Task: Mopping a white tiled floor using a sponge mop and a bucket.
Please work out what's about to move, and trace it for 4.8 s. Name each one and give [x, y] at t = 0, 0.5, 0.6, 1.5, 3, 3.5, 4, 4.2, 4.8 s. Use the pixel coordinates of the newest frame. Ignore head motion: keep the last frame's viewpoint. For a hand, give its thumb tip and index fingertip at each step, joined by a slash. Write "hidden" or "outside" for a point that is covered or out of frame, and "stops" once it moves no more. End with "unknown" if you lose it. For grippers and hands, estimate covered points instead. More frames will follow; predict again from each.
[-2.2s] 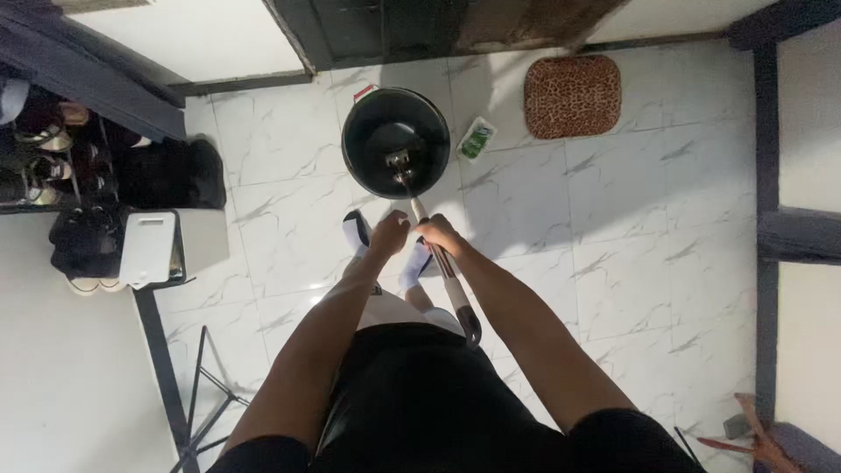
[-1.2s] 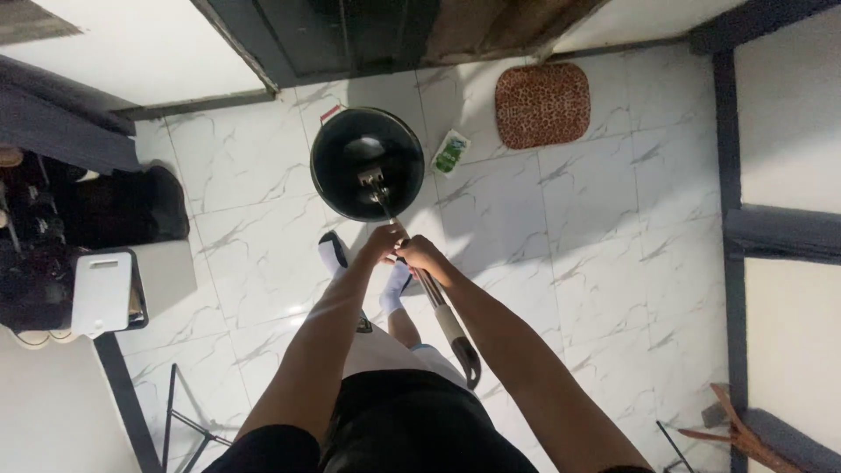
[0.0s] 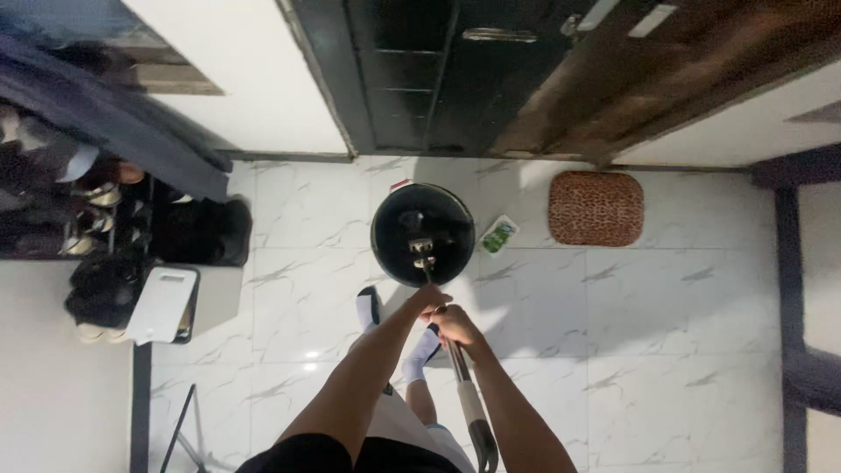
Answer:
left hand: [448, 308]/[458, 300] [457, 291]/[449, 298] [452, 295]/[442, 305] [447, 312]/[439, 316] [436, 296]/[428, 290] [430, 308]/[443, 294] [442, 300]/[437, 303] [443, 309]/[439, 306] [430, 317]/[432, 313]
right hand: [430, 315]/[433, 325] [429, 309]/[429, 317] [433, 312]/[433, 318] [430, 339]/[440, 342] [433, 314]/[434, 327] [443, 308]/[446, 325] [442, 312]/[442, 327] [438, 310]/[439, 323] [432, 312]/[429, 321]

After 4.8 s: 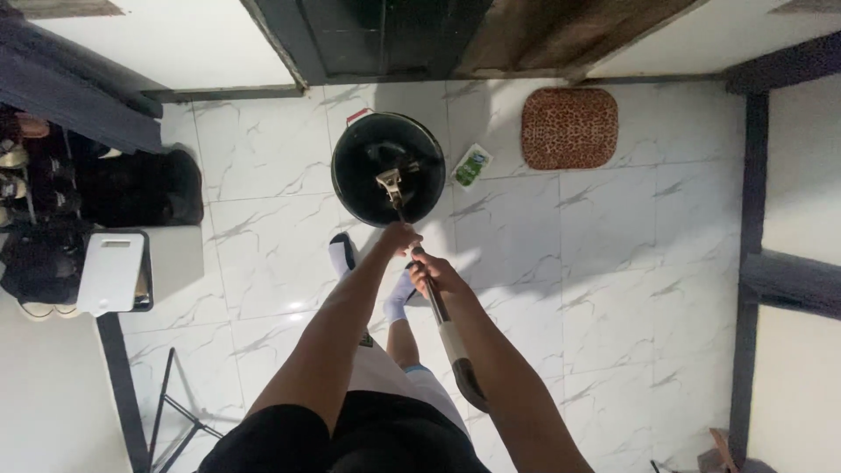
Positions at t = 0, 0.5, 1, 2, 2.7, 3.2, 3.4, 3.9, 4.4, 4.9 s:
sponge mop with metal handle: [415, 251] [418, 254] [419, 256] [414, 276] [424, 316] [444, 311] [443, 317] [425, 302] [437, 294] [459, 302]
left hand: [420, 251]/[422, 247] [428, 244]/[423, 250] [406, 256]/[419, 246] [403, 224]/[382, 219] [403, 258]/[393, 265] [407, 213]/[386, 203] [415, 201]/[398, 180] [382, 184]/[359, 156] [359, 191]/[358, 191] [382, 238]/[388, 243]
right hand: [416, 251]/[416, 260] [418, 256]/[418, 263] [416, 266]/[419, 271] [419, 323]/[424, 323] [393, 287]/[392, 293] [420, 291]/[422, 295] [418, 288]/[424, 294] [395, 268]/[400, 278] [403, 240]/[406, 255] [419, 235]/[425, 250]

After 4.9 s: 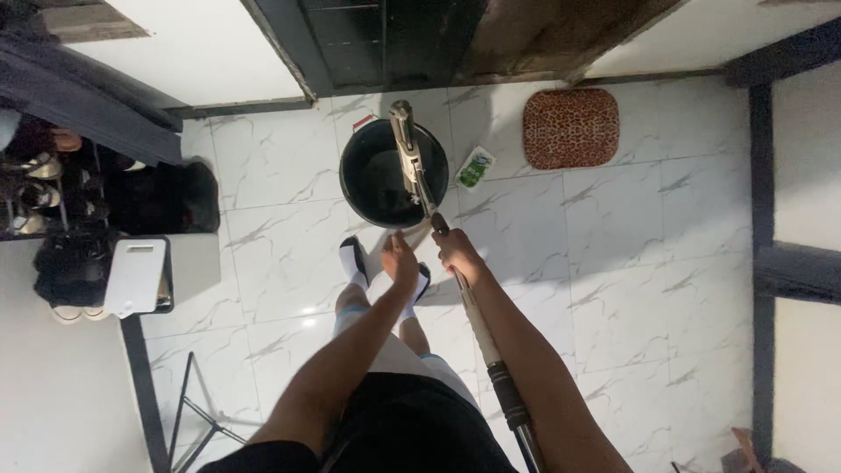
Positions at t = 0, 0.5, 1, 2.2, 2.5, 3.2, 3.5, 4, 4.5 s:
sponge mop with metal handle: [469, 300] [467, 299] [487, 304] [488, 305] [478, 325] [506, 327] [490, 337] [504, 322] [481, 319]
left hand: [397, 233]/[402, 240] [401, 168]/[400, 176] [430, 240]/[431, 229] [411, 219]/[408, 216] [420, 179]/[413, 191] [433, 226]/[423, 223] [435, 179]/[432, 195] [448, 251]/[427, 244] [425, 196]/[431, 179]
right hand: [432, 232]/[438, 247] [430, 234]/[440, 249] [452, 239]/[459, 251] [451, 241]/[457, 251] [439, 259]/[447, 271] [469, 257]/[476, 273] [454, 258]/[461, 277] [462, 248]/[472, 266] [442, 247]/[447, 257]

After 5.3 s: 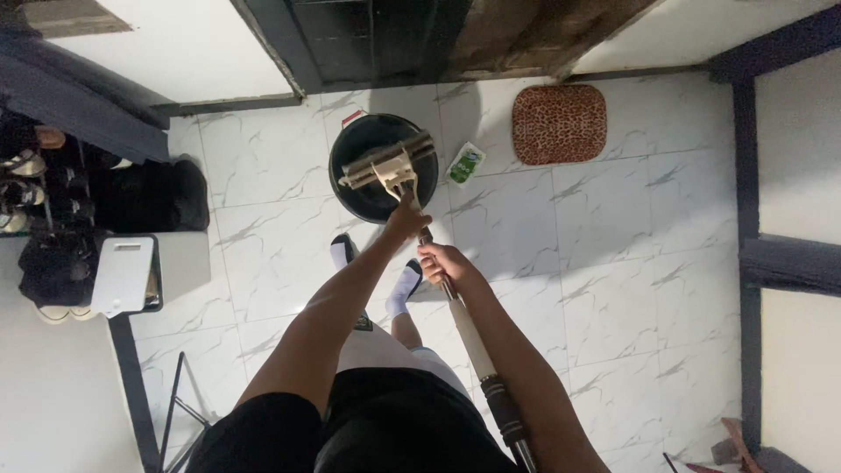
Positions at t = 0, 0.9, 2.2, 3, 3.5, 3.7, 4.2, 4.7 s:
sponge mop with metal handle: [459, 309] [430, 308] [413, 310] [469, 232] [466, 212] [468, 223] [472, 215] [463, 229]
left hand: [429, 220]/[411, 193] [417, 250]/[390, 235] [400, 249]/[360, 222] [480, 171]/[454, 138] [499, 180]/[486, 186] [502, 203]/[490, 205] [502, 202]/[490, 204] [464, 242]/[470, 241]
right hand: [420, 248]/[428, 255] [416, 280]/[418, 281] [397, 279]/[402, 279] [471, 195]/[473, 195] [486, 172]/[483, 180] [493, 185]/[488, 192] [484, 189]/[501, 196] [460, 204]/[479, 217]

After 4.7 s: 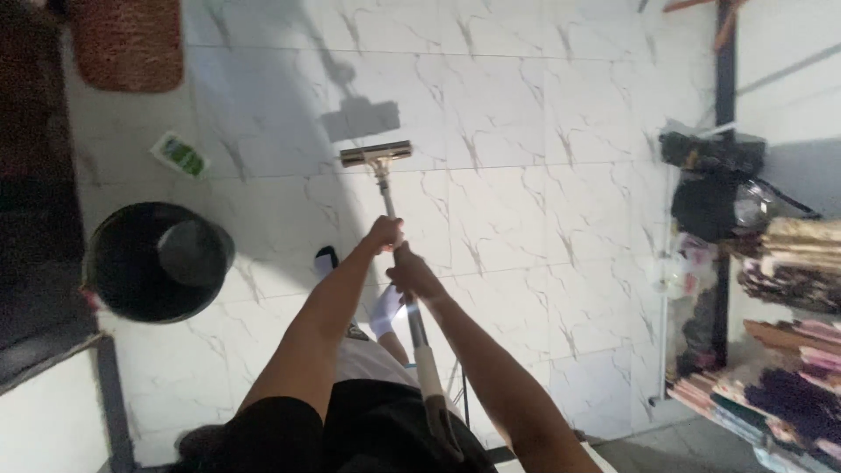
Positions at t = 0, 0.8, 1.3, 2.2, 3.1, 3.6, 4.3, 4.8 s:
sponge mop with metal handle: [399, 250] [397, 252] [386, 235] [369, 196] [362, 97] [376, 27] outside outside
left hand: [404, 237]/[404, 231] [417, 247]/[405, 263] [398, 240]/[382, 237] [378, 196]/[360, 185] [383, 123]/[363, 99] [382, 62]/[365, 40] outside outside
right hand: [389, 269]/[401, 246] [395, 295]/[397, 283] [394, 290]/[396, 291] [377, 267]/[382, 252] [360, 166]/[362, 163] [380, 76]/[379, 71] [376, 6]/outside outside

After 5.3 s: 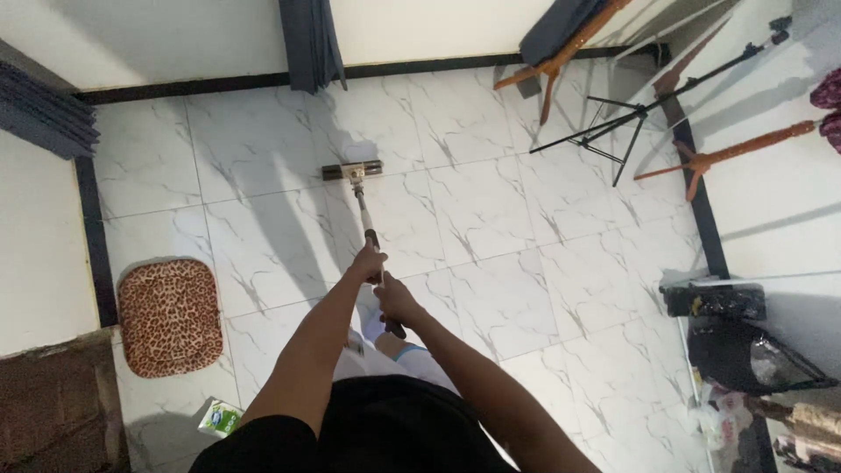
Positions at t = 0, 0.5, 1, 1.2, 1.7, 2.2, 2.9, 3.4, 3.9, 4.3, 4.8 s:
sponge mop with metal handle: [371, 238] [364, 236] [372, 211] [379, 224] [357, 180] [362, 181] [330, 155] [347, 189] [330, 150] [349, 184] [333, 145]
left hand: [386, 255]/[366, 238] [381, 257]/[369, 242] [387, 231]/[362, 209] [397, 244]/[370, 225] [373, 201]/[348, 183] [383, 199]/[356, 185] [345, 184]/[332, 167] [373, 230]/[369, 230] [352, 175]/[339, 172] [367, 223]/[361, 218] [351, 168]/[348, 171]
right hand: [377, 290]/[375, 280] [369, 288]/[367, 274] [384, 259]/[384, 246] [392, 272]/[391, 263] [365, 226]/[367, 216] [375, 223]/[381, 215] [335, 204]/[341, 186] [361, 237]/[363, 220] [336, 192]/[342, 184] [355, 228]/[359, 213] [346, 195]/[340, 184]

